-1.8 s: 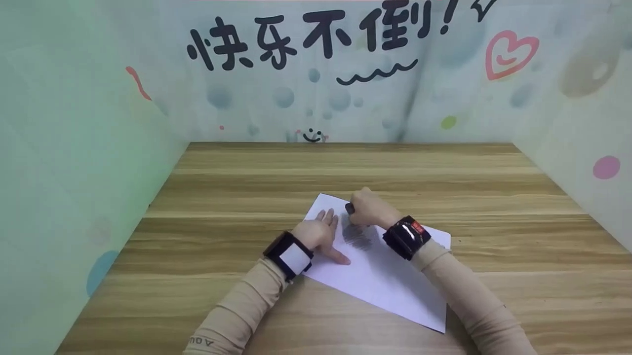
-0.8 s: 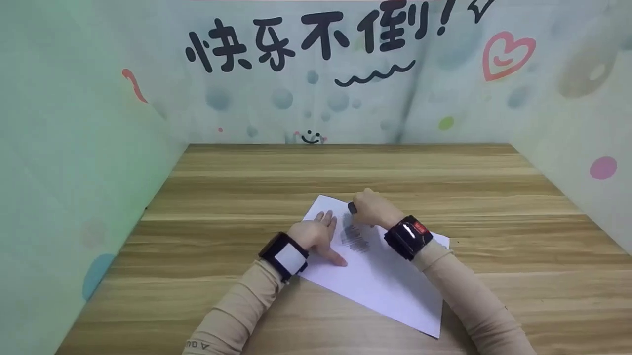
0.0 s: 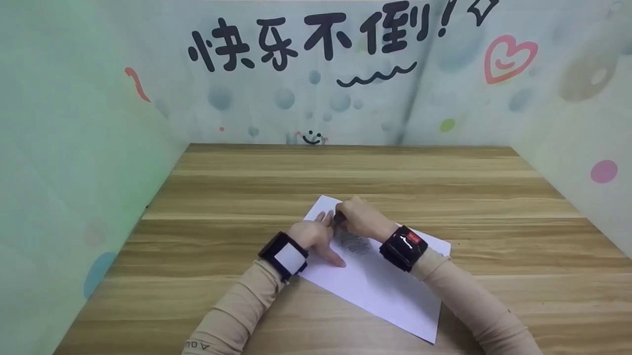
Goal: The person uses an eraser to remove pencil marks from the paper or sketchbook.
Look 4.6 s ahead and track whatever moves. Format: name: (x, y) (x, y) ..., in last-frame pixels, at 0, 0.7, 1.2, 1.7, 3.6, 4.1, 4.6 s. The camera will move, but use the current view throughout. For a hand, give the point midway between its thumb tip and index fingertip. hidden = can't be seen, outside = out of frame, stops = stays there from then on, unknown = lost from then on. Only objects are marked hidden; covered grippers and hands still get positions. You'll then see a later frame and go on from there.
small black eraser: (340, 217) (341, 224) (339, 220) (339, 225) (337, 228) (339, 226) (339, 233)
right hand: (341, 214) (341, 222) (342, 219) (345, 220) (336, 227) stops

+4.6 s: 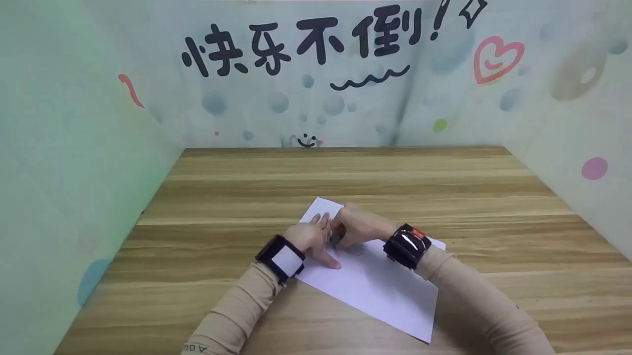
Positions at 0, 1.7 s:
small black eraser: (336, 237) (341, 213)
right hand: (334, 233) (340, 212)

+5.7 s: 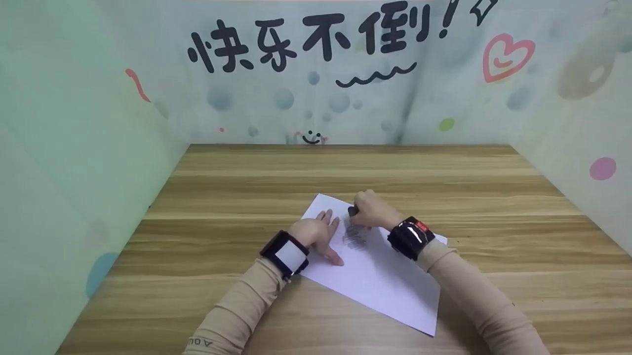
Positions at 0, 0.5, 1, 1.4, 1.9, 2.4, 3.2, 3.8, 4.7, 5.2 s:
small black eraser: hidden hidden (352, 214) (352, 215) (359, 201) (345, 215) (343, 221) (342, 222) (342, 227) (344, 227)

